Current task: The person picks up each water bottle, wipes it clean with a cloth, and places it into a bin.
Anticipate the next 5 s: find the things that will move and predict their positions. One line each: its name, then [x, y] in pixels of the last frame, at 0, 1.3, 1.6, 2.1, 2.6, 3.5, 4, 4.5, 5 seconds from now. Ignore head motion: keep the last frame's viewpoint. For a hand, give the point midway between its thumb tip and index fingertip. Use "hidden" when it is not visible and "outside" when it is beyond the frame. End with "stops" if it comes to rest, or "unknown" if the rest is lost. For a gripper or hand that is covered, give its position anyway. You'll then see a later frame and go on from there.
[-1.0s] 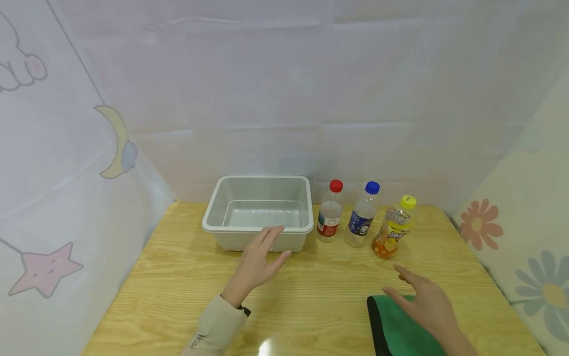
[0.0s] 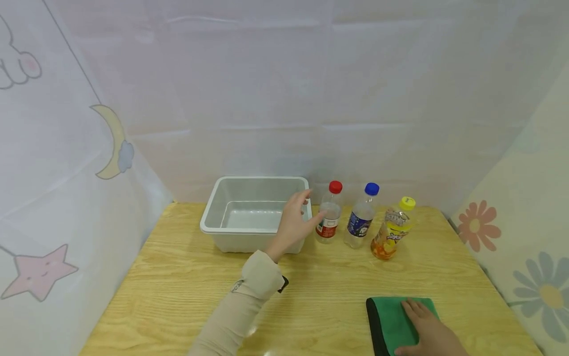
clear water bottle with red cap: [329, 212] [331, 210] [332, 211] [333, 214] [336, 224] [328, 240] [322, 249] [316, 258] [313, 269]
green cloth with black trim: [397, 328] [397, 326] [397, 325] [397, 324] [400, 322] [403, 320] [399, 310] [391, 302] [381, 293]
left hand: [326, 202] [341, 196] [341, 196] [342, 199] [344, 210] [339, 227] [333, 235] [326, 244] [322, 257]
right hand: [407, 328] [405, 332] [405, 331] [402, 327] [407, 321] [407, 311] [403, 297] [396, 292] [387, 285]

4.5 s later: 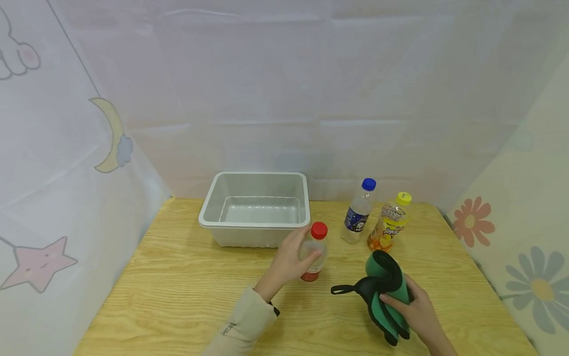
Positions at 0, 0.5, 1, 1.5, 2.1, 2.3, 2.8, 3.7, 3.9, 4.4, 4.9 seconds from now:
clear water bottle with red cap: [313, 252] [310, 262] [306, 269] stops
green cloth with black trim: [386, 294] [377, 285] [368, 280] [355, 277] [340, 276] [336, 278] [333, 280] [332, 286] [330, 291] [328, 292] [333, 293]
left hand: [323, 238] [319, 250] [316, 257] stops
right hand: [391, 285] [383, 278] [373, 274] [361, 270] [345, 270] [340, 273] [334, 274] [329, 280] [327, 284] [326, 286] [334, 286]

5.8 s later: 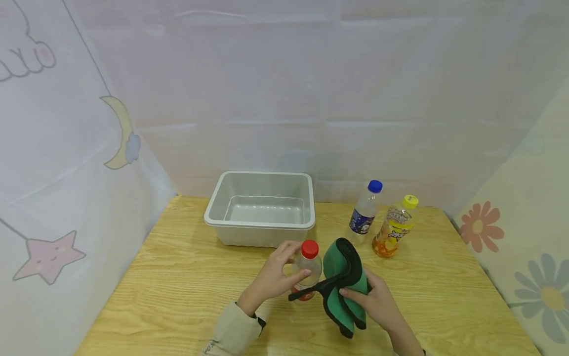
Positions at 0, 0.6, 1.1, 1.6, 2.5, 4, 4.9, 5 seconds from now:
green cloth with black trim: [343, 284] [340, 276] [334, 274] [332, 275] [329, 282] [338, 278] [336, 268] [335, 268]
right hand: [348, 282] [344, 273] [336, 271] [332, 270] [329, 278] [341, 274] [340, 268] [339, 268]

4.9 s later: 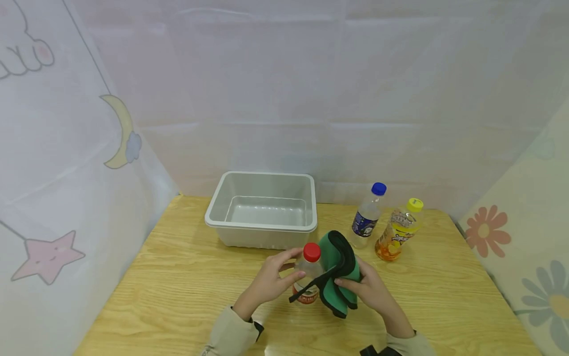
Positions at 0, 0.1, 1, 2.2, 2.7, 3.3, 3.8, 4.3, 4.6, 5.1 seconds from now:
green cloth with black trim: [338, 272] [337, 272] [334, 274] [332, 285] [332, 288] [336, 286] [340, 276] [341, 270] [338, 270] [335, 271]
right hand: [342, 272] [340, 272] [337, 272] [332, 282] [331, 282] [339, 282] [346, 274] [347, 271] [343, 271] [339, 271]

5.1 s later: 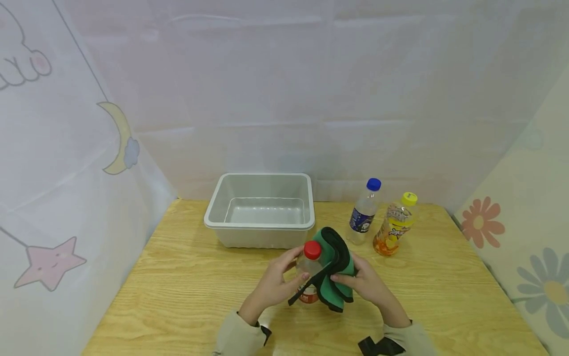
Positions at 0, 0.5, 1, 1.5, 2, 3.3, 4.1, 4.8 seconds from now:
green cloth with black trim: [333, 267] [334, 272] [334, 278] [341, 283] [344, 292] [346, 278] [347, 283] [345, 296]
right hand: [337, 266] [337, 269] [336, 274] [337, 273] [340, 278] [339, 254] [336, 260] [333, 273]

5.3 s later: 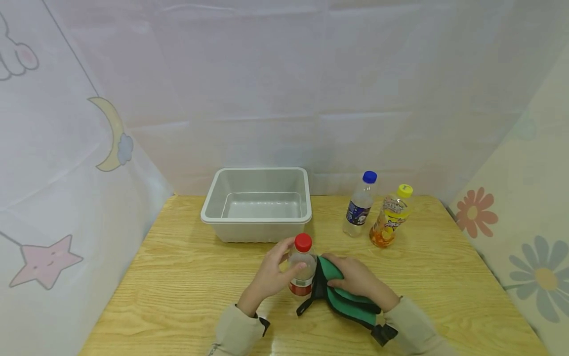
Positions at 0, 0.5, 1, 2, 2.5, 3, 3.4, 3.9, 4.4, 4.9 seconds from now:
green cloth with black trim: [342, 291] [344, 283] [347, 273] [342, 277] [339, 280] [338, 286] [341, 296] [347, 290] [351, 280] [348, 276]
right hand: [331, 271] [336, 260] [339, 250] [330, 253] [329, 256] [330, 262] [329, 271] [342, 267] [345, 256] [342, 252]

